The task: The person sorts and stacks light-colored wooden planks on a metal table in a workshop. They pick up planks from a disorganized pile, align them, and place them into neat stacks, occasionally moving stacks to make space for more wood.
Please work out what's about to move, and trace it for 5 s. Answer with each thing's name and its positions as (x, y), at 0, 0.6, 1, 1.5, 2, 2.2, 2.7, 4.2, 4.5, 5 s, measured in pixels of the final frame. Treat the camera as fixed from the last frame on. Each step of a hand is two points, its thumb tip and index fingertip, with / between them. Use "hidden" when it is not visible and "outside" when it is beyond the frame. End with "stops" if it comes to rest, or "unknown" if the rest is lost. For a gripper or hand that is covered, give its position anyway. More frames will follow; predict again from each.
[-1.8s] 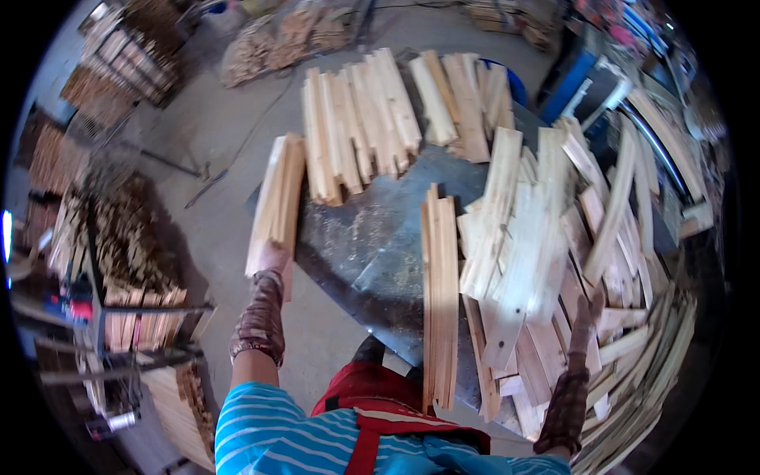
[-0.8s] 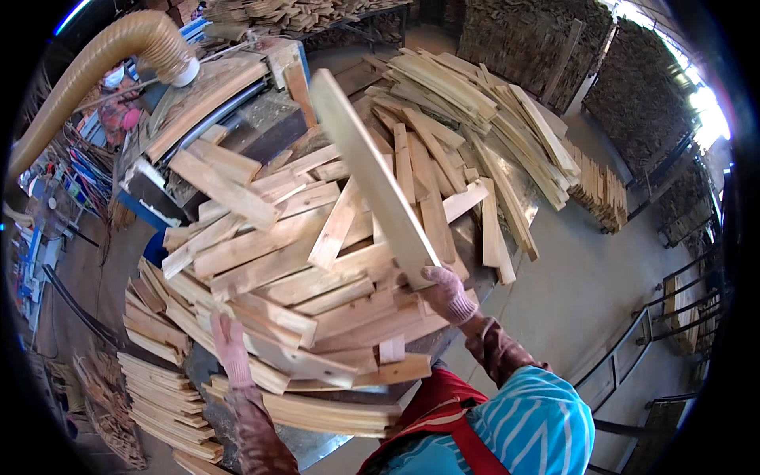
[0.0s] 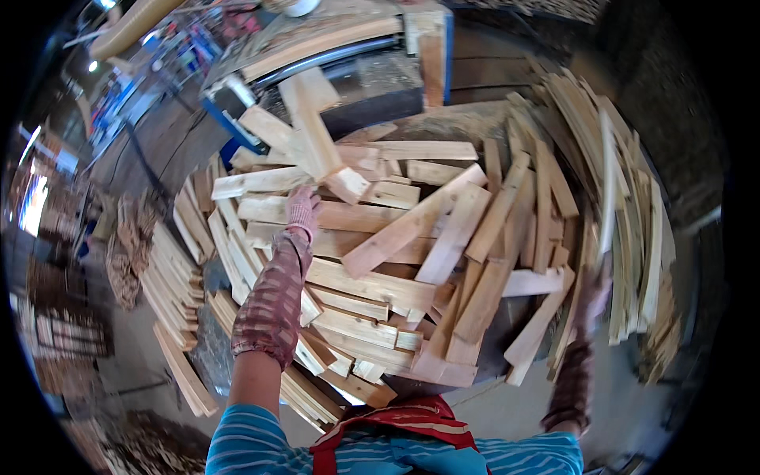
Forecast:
light tan wooden plank: (311, 137) (297, 156) (282, 196) (275, 214) (271, 247) (264, 263) (388, 277) hidden hidden hidden
wide pinkish grained plank: (316, 90) (316, 90) (297, 107) (269, 173) (252, 251) (243, 272) (373, 288) hidden hidden hidden
cream wooden plank: (279, 137) (279, 137) (279, 137) (279, 137) (291, 156) (304, 210) (546, 271) hidden hidden hidden
pale grained plank: hidden hidden (313, 89) (313, 89) (313, 89) (313, 89) (313, 89) (313, 89) (297, 147) (323, 182)
left hand: (302, 187)/(301, 182) (315, 211)/(315, 208) (306, 265)/(305, 256) (302, 260)/(308, 247) (301, 318)/(306, 301) (304, 326)/(308, 309) (361, 355)/(359, 331) (411, 248)/(390, 225) (359, 187)/(312, 179) (348, 238)/(340, 228)
right hand: (583, 266)/(606, 252) (328, 149)/(342, 120) (321, 154)/(334, 129) (313, 218)/(331, 194) (348, 196)/(357, 170) (351, 268)/(360, 248) (512, 347)/(530, 324) (609, 309)/(617, 299) (578, 276)/(578, 267) (326, 158)/(338, 125)

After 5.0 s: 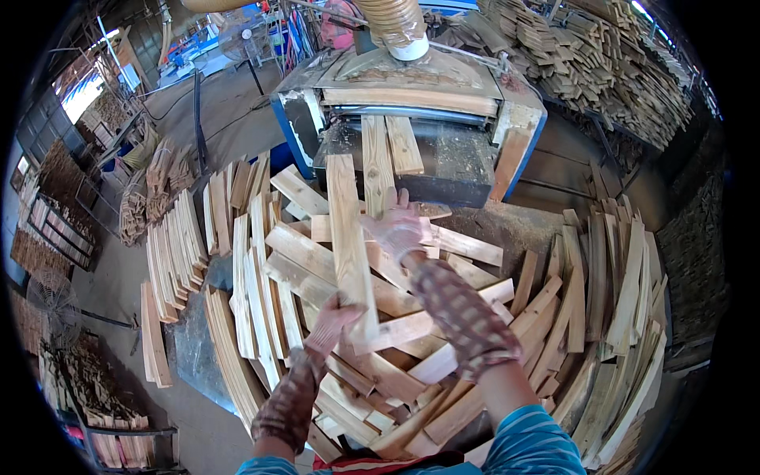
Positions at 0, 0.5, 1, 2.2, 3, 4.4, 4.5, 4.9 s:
pale grained plank: (351, 247) (324, 273) (328, 252) (523, 320) hidden hidden hidden hidden
wide plank with a round knot: (378, 166) (350, 240) (312, 290) (502, 338) (596, 314) hidden hidden hidden
yellowish wooden plank: (404, 145) (404, 145) (371, 165) (647, 270) hidden hidden hidden hidden
smooth pinkish plank: hidden hidden hidden (452, 197) (452, 197) (309, 306) (296, 302) (289, 297)
long whitish grained plank: hidden hidden (395, 137) (395, 137) (324, 248) (323, 258) (326, 273) (332, 279)
short brown-streaked plank: hidden hidden hidden hidden hidden (360, 182) (357, 184) (347, 220)
left hand: (356, 309)/(351, 294) (326, 322)/(321, 306) (320, 318)/(319, 301) (491, 365)/(493, 351) (360, 258)/(340, 239) (350, 377)/(346, 352) (338, 375)/(334, 350) (304, 344)/(273, 320)
right hand: (363, 224)/(386, 195) (381, 314)/(396, 271) (369, 218)/(388, 190) (611, 304)/(625, 285) (581, 326)/(599, 315) (355, 280)/(378, 241) (354, 254)/(380, 217) (362, 288)/(378, 251)

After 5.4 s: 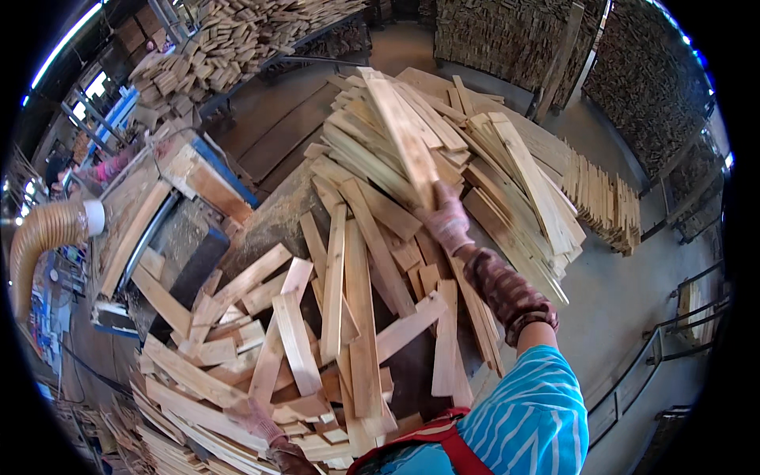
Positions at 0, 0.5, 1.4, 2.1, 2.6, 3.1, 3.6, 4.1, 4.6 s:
wide plank with a round knot: hidden (396, 117) (382, 128) hidden hidden hidden hidden hidden hidden
long whitish grained plank: (196, 374) (196, 374) (196, 374) (196, 374) (196, 374) (196, 374) (196, 374) (192, 397) (192, 400)
short brown-streaked plank: (401, 137) (439, 106) (398, 89) (264, 201) (271, 213) stops
plank with a dark knothole: hidden hidden hidden (166, 331) (166, 331) (166, 331) (180, 337) (207, 379) (238, 374)
peach-colored wooden plank: hidden hidden hidden (157, 297) (157, 297) (154, 321) (142, 383) stops
left hand: (248, 398)/(221, 405) (430, 174)/(405, 141) (423, 192)/(411, 168) (363, 351)/(355, 335) (267, 415)/(247, 416) (270, 419)/(256, 420) (265, 424)/(252, 425) (252, 417)/(258, 410) (254, 433)/(254, 422)
right hand: (419, 210)/(434, 183) (440, 156)/(455, 143) (416, 124)/(416, 121) (273, 241)/(285, 227) (268, 304)/(266, 293) (189, 357)/(183, 331) (221, 370)/(216, 346) (258, 420)/(258, 391) (315, 410)/(297, 368)

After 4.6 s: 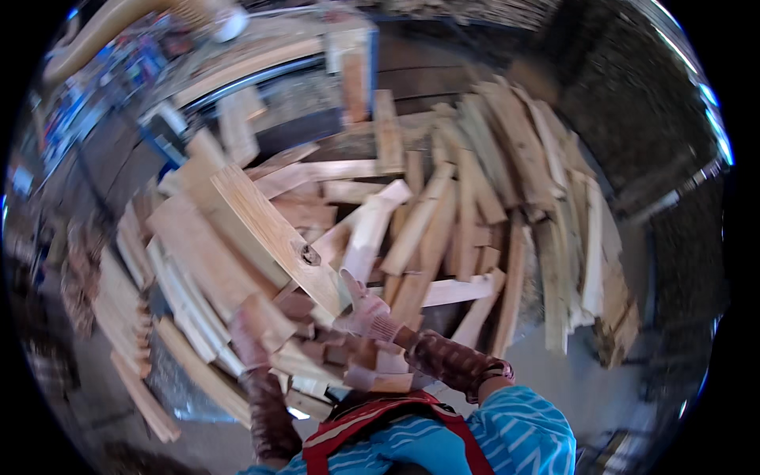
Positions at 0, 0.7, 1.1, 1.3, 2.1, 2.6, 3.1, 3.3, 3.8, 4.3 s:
smooth pinkish plank: (214, 261) (198, 253) (229, 271) (238, 263) (389, 300) (603, 215) hidden hidden hidden hidden
long whitish grained plank: (211, 242) (213, 246) (229, 271) (240, 261) (396, 310) (601, 218) hidden hidden hidden hidden
peach-colored wooden plank: (195, 183) (195, 183) (196, 231) (204, 276) (475, 364) (610, 219) hidden hidden hidden hidden
whitish rough-ended plank: (236, 128) (236, 128) (236, 128) (236, 128) (236, 128) (236, 128) (236, 163) (229, 168) (240, 211) (245, 220)
tan wooden plank: (252, 102) (252, 102) (252, 102) (252, 102) (252, 102) (252, 102) (252, 102) (252, 102) (239, 149) (321, 233)
left hand: (246, 310)/(252, 300) (232, 279)/(236, 274) (267, 328)/(234, 309) (290, 330)/(254, 308) (237, 309)/(246, 303) (252, 276)/(254, 271) (276, 214)/(239, 220) (274, 217)/(240, 214) (272, 277)/(269, 275) (270, 275)/(271, 267)
right hand: (338, 319)/(348, 270) (352, 222)/(348, 199) (287, 280)/(286, 246) (304, 343)/(306, 313) (408, 337)/(397, 308) (583, 244)/(593, 240) (585, 247)/(594, 236) (530, 196)/(536, 182) (268, 209)/(277, 187) (383, 300)/(372, 274)

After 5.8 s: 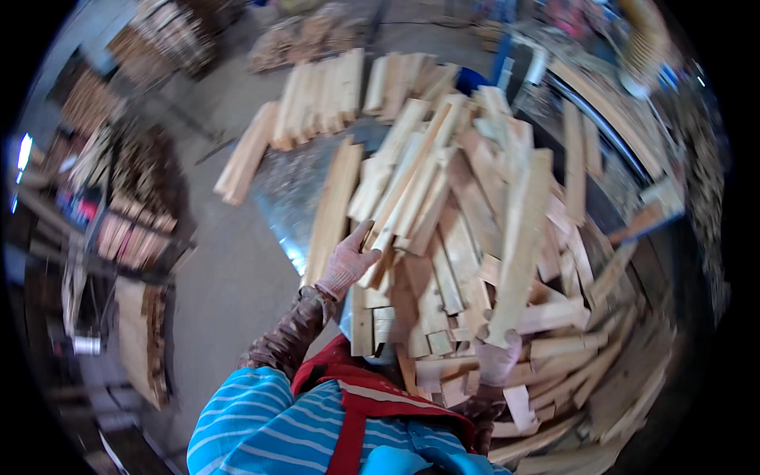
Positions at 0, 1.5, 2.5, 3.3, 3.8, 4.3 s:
bundle of narrow wooden slats: (246, 153) (246, 153) (246, 153) (246, 153) (239, 160) (259, 180)
tan wooden plank: (520, 243) (451, 194) (471, 174) (469, 246) (305, 205) (258, 141)
long tan wooden plank: (574, 160) (574, 160) (476, 192) (474, 248) (320, 203) (263, 142)
beige wooden plank: (591, 145) (591, 145) (551, 150) (478, 265) (264, 187) (237, 125)
left hand: (378, 254)/(365, 222) (430, 243)/(443, 238) (459, 235)/(462, 224) (432, 277)/(435, 267) (252, 216)/(239, 205) (227, 184)/(219, 188)
right hand: (512, 333)/(495, 312) (475, 253)/(503, 247) (553, 221)/(567, 217) (468, 308)/(455, 294) (312, 278)/(324, 266) (257, 194)/(279, 176)

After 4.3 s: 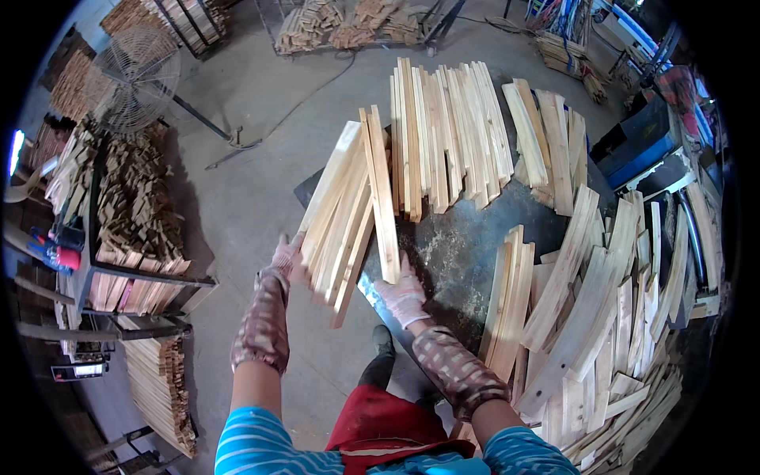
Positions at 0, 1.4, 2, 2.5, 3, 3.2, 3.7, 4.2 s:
bundle of narrow wooden slats: (338, 220) (386, 196) (373, 208) (379, 212) (375, 208) (371, 205) (363, 209) (367, 219)
left hand: (304, 238)/(285, 235) (356, 243)/(345, 234) (353, 243)/(339, 231) (352, 247)/(340, 226) (326, 243)/(351, 249) (317, 239)/(341, 245) (315, 243)/(329, 245) (350, 261)/(346, 241)
right hand: (378, 284)/(408, 254) (386, 224)/(392, 220) (365, 247)/(391, 239) (375, 249)/(398, 238) (346, 279)/(350, 252) (335, 272)/(341, 249) (320, 245)/(355, 230) (391, 267)/(412, 237)

